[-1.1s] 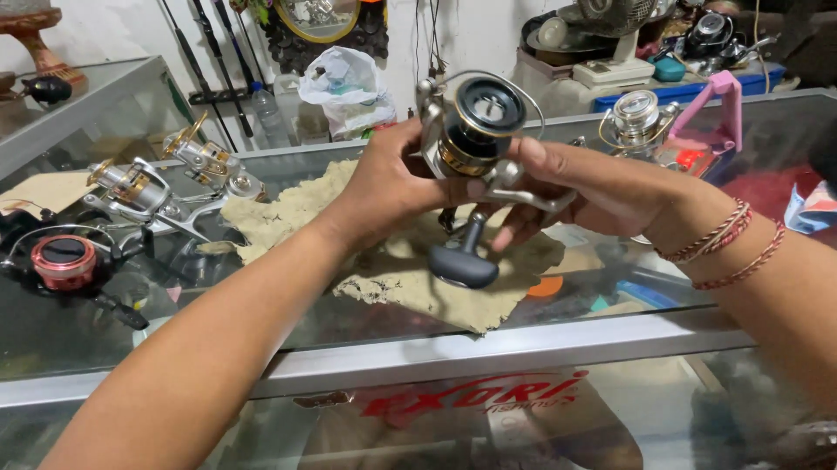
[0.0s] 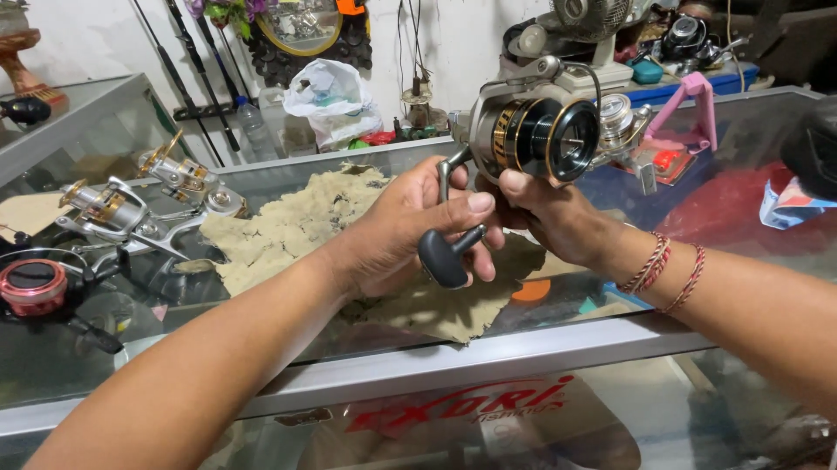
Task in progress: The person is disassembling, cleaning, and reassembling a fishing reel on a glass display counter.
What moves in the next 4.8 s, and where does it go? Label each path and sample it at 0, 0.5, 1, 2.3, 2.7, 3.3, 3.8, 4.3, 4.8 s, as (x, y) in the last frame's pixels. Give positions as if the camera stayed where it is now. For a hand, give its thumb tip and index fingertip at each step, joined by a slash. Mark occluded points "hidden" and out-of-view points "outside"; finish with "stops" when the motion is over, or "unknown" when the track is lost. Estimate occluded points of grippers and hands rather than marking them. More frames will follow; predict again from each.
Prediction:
silver, black and gold spinning reel: (526, 133) (554, 91) (549, 92) (545, 90) (537, 103) (536, 102) (542, 97) (543, 94) (557, 88)
left hand: (490, 214)/(471, 183) (419, 193)/(413, 149) (440, 222)/(443, 210) (399, 163)/(407, 152) (455, 235)/(463, 220) (457, 251)/(463, 243) (453, 232)/(455, 222) (409, 143)/(398, 130) (419, 199)/(420, 197)
right hand: (504, 171)/(489, 218) (556, 124)/(489, 146) (544, 120)/(503, 131) (546, 127)/(496, 127) (518, 136)/(504, 142) (523, 135)/(499, 140) (524, 129)/(507, 128) (527, 124)/(514, 135) (555, 124)/(504, 126)

